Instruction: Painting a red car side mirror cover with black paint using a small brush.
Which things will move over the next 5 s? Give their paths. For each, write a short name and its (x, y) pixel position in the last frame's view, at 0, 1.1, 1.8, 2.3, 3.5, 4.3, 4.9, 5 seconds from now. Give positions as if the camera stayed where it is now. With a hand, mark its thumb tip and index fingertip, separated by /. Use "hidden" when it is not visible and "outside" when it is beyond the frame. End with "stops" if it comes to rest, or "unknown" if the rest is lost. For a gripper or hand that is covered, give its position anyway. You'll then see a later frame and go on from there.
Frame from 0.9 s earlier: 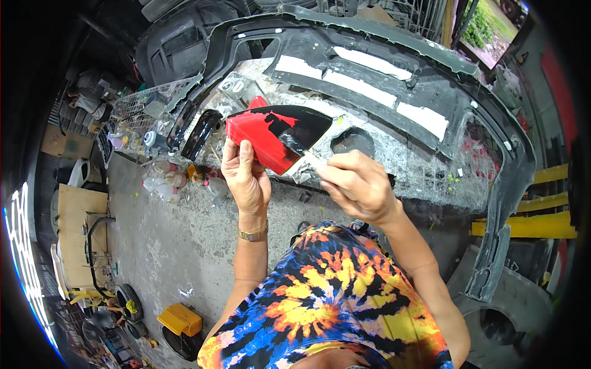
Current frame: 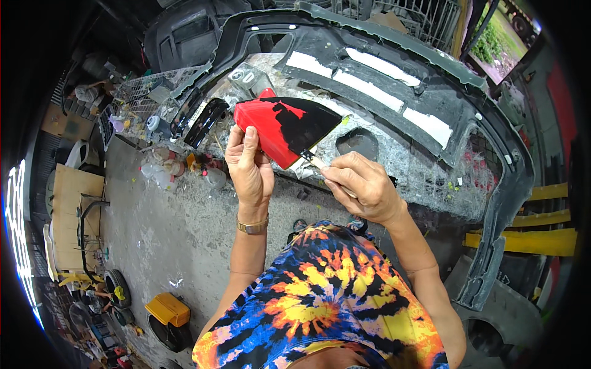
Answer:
red and black mirror cover: (286, 129) (272, 116) (281, 129) (292, 140) (284, 137) (278, 132) (266, 124) (263, 124)
small wooden-handled paintbrush: (322, 167) (345, 155) (380, 158) (346, 158) (318, 183) (311, 166) (309, 178) (314, 180)
left hand: (250, 128)/(252, 114) (235, 137)/(228, 122) (247, 143)/(240, 122) (262, 147)/(260, 129) (261, 141)/(262, 130) (248, 136)/(249, 121) (229, 130)/(228, 115) (226, 131)/(225, 115)
right hand: (330, 182)/(330, 172) (370, 157)/(356, 153) (387, 173)/(387, 162) (353, 172)/(351, 162) (326, 190)/(323, 184) (323, 182)/(321, 173) (323, 194)/(314, 186) (327, 197)/(320, 191)

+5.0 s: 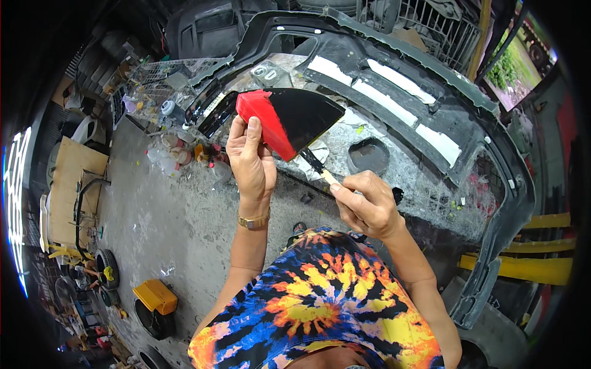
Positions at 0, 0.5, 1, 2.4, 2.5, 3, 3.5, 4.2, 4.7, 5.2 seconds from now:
red and black mirror cover: (288, 119) (291, 123) (286, 120) (283, 122) (284, 125) (284, 129) (270, 126) (271, 137) (275, 139) (267, 158)
small wooden-handled paintbrush: (331, 179) (345, 157) (322, 181) (358, 141) (347, 148) (350, 149) (382, 152) (351, 151) (313, 171) (415, 159)
left hand: (251, 120)/(251, 105) (255, 126)/(252, 109) (250, 125)/(248, 109) (250, 159)/(243, 137) (256, 161)/(247, 139) (259, 170)/(251, 147) (233, 184)/(228, 162) (261, 178)/(260, 169) (265, 168)/(265, 159) (241, 170)/(240, 155)
right hand: (340, 198)/(336, 190) (349, 165)/(347, 158) (331, 186)/(330, 178) (360, 145)/(360, 140) (350, 153)/(350, 146) (361, 145)/(351, 145) (399, 151)/(388, 149) (358, 152)/(354, 150) (330, 192)/(327, 179) (426, 159)/(420, 158)

